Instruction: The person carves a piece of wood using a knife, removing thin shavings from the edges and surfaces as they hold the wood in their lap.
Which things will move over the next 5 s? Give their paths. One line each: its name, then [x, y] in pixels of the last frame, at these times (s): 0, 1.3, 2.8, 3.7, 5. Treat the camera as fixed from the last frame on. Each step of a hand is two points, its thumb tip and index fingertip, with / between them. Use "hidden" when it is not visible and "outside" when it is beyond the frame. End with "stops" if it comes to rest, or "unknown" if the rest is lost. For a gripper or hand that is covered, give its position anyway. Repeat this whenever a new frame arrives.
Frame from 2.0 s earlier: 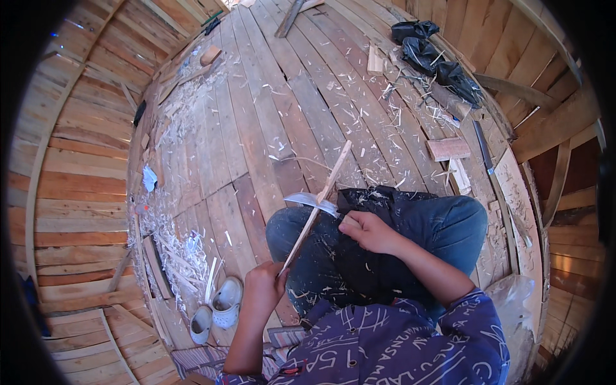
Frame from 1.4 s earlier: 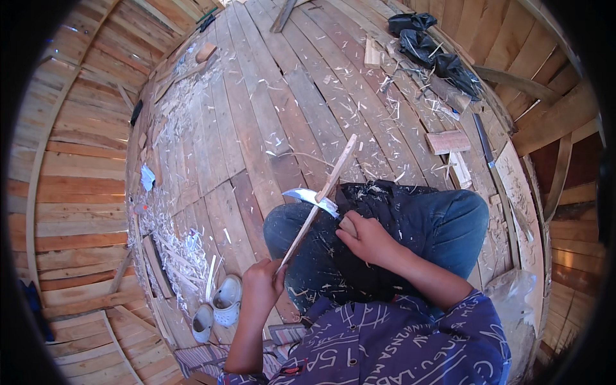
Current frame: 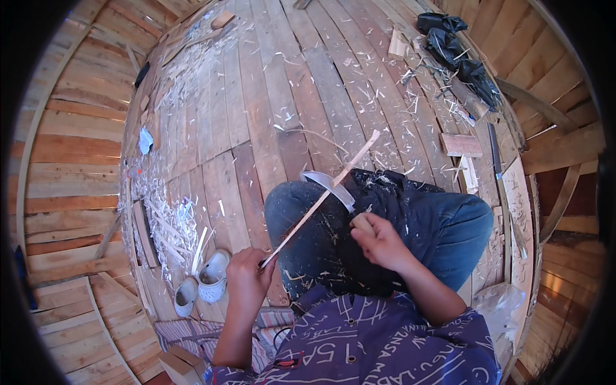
long flat piece of wood: [322, 198] [326, 207] [331, 207] [342, 210] [341, 214]
curved knife with wooden handle: [342, 195] [347, 206] [360, 210] [375, 187] [358, 224]
left hand: [274, 260]/[265, 261] [273, 261]/[266, 262] [289, 265]/[280, 270] [283, 258]/[273, 258] [285, 260]/[274, 262]
right hand: [348, 243]/[347, 237] [353, 248]/[357, 241] [370, 247]/[373, 248] [383, 219]/[375, 212] [376, 241]/[368, 244]

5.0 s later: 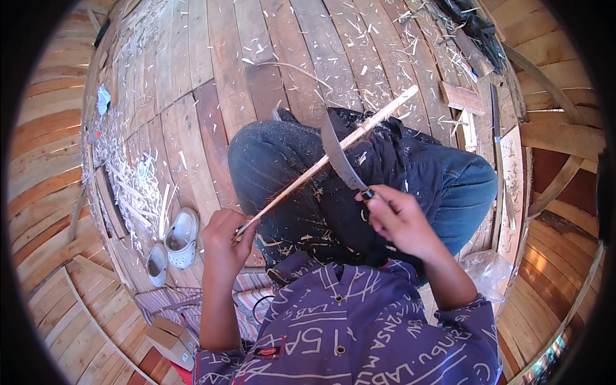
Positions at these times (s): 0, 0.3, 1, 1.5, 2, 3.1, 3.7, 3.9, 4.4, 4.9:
long flat piece of wood: [325, 162] [326, 159] [323, 158] [315, 146] [296, 170] [311, 182] [312, 180] [310, 179] [312, 183] [308, 166]
curved knife with wooden handle: [348, 175] [375, 151] [370, 150] [380, 152] [311, 179] [303, 200] [318, 188] [344, 163] [328, 183] [349, 185]
left hand: [256, 222]/[242, 225] [258, 225]/[245, 227] [258, 223]/[244, 226] [255, 218]/[240, 219] [238, 231]/[226, 232] [269, 245]/[261, 254] [262, 250]/[255, 254] [260, 252]/[253, 254] [259, 251]/[250, 256] [249, 240]/[243, 250]
right hand: [373, 199]/[360, 201] [386, 178]/[371, 180] [384, 173]/[365, 174] [379, 187]/[374, 182] [335, 212]/[336, 197] [328, 226]/[338, 214] [343, 215]/[355, 213] [358, 187]/[368, 190] [351, 210]/[365, 207] [368, 215]/[380, 211]

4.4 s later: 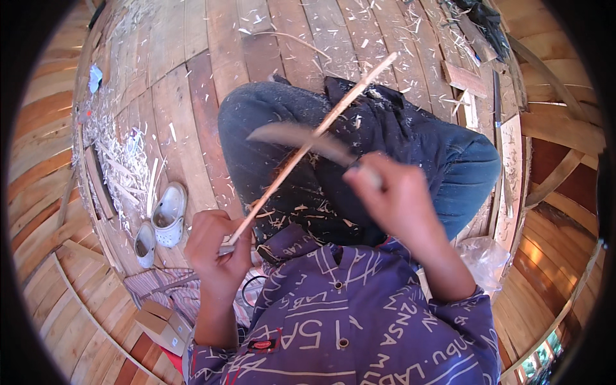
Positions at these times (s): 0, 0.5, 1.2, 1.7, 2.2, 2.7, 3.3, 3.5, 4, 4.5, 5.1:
long flat piece of wood: [308, 146] [304, 131] [325, 148] [364, 168] [322, 118] [304, 103] [303, 96] [301, 96] [316, 93] [340, 111] [345, 115]
curved knife with wooden handle: [325, 147] [348, 151] [373, 128] [407, 112] [476, 88] [322, 108] [313, 99] [317, 94] [395, 57] [366, 104] [402, 75]
left hand: [247, 222]/[238, 227] [237, 211]/[230, 222] [331, 280]/[322, 240] [241, 154]/[250, 106] [225, 200]/[221, 191] [235, 196]/[231, 189] [237, 182]/[212, 176] [237, 181]/[213, 175] [256, 173]/[230, 164] [287, 183]/[260, 170] [287, 182]/[261, 168]
right hand: [350, 177]/[365, 175] [368, 183]/[381, 180] [325, 184]/[348, 171] [416, 199]/[419, 167] [480, 106]/[464, 123] [343, 140]/[359, 134] [331, 122]/[356, 124] [338, 119]/[364, 121] [409, 83]/[427, 95] [385, 126]/[406, 132] [414, 95]/[432, 108]

